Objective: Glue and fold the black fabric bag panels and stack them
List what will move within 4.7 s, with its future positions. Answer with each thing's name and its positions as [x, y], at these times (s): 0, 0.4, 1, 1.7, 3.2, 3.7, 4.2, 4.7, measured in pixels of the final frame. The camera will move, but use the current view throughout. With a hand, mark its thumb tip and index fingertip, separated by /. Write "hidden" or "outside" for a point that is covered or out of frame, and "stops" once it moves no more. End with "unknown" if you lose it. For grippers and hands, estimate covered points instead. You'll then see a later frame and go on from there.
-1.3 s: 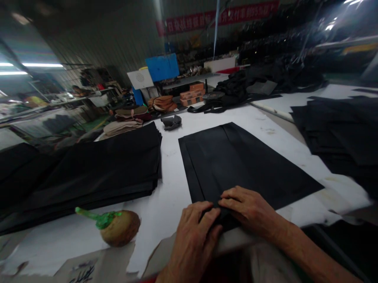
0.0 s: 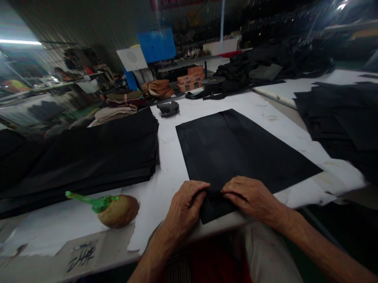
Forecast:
left hand: [203, 193]/[211, 187] [210, 192]/[210, 192] [209, 193]/[212, 194] [200, 198]/[211, 195] [197, 195]/[208, 189] [195, 199]/[214, 197] [193, 199]/[212, 198] [215, 219]/[225, 212]
right hand: [226, 195]/[221, 196] [224, 189]/[223, 193] [227, 192]/[223, 194] [230, 199]/[226, 200] [231, 194]/[225, 194] [231, 200]/[225, 202] [243, 210]/[227, 206] [241, 211]/[227, 204]

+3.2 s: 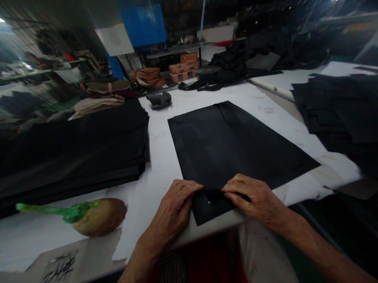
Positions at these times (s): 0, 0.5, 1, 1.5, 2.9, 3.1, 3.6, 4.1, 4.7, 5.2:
black fabric panel: [229, 149] [229, 150] [229, 149] [232, 149] [229, 146] [234, 140] [236, 137] [238, 134] [240, 133] [237, 134]
left hand: [191, 195]/[203, 189] [189, 200]/[209, 196] [186, 200]/[208, 198] [211, 221]/[222, 212] [227, 200]/[230, 206] [251, 174]/[259, 169] [264, 168]/[269, 162] [275, 167]/[279, 159] [277, 169]/[282, 160] [268, 167]/[287, 164]
right hand: [228, 193]/[221, 193] [228, 200]/[221, 201] [240, 210]/[223, 206] [238, 210]/[223, 204] [323, 188]/[302, 178] [360, 179]/[341, 169] [342, 177]/[320, 165] [339, 177]/[319, 171] [335, 169]/[313, 162] [324, 171]/[299, 162]

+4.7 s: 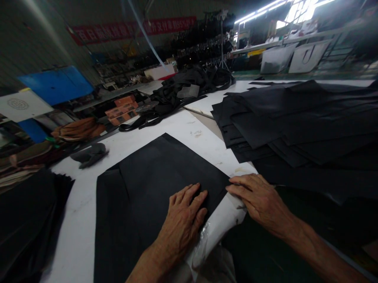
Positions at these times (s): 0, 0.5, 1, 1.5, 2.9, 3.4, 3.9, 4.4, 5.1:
black fabric panel: [155, 186] [153, 187] [155, 189] [151, 185] [160, 181] [159, 180] [158, 180] [161, 179] [158, 184]
left hand: [202, 208]/[207, 193] [192, 212]/[209, 200] [191, 220]/[210, 205] [192, 213]/[209, 203] [194, 213]/[209, 201] [195, 214]/[210, 201] [195, 214]/[211, 201] [194, 213]/[211, 201] [193, 215]/[207, 205]
right hand: [242, 192]/[226, 190] [238, 194]/[219, 192] [236, 193]/[219, 192] [241, 177]/[227, 173] [227, 180]/[222, 170] [218, 186]/[216, 168] [235, 169]/[227, 159] [242, 187]/[223, 171] [236, 191]/[218, 183]

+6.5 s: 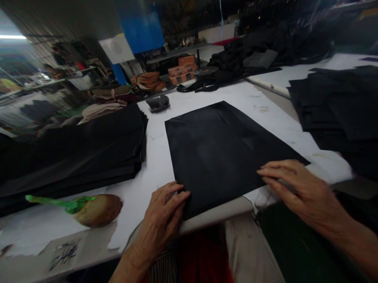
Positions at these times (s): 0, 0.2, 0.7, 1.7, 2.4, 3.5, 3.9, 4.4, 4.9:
left hand: [178, 204]/[189, 195] [174, 210]/[189, 202] [176, 214]/[192, 205] [182, 214]/[205, 203] [179, 212]/[202, 201] [179, 211]/[201, 202] [180, 211]/[201, 202] [180, 214]/[198, 208] [180, 209]/[199, 207]
right hand: [269, 180]/[259, 175] [230, 190]/[217, 188] [223, 199]/[211, 192] [228, 191]/[212, 181] [229, 190]/[214, 183] [243, 169]/[239, 157] [224, 210]/[208, 208] stops

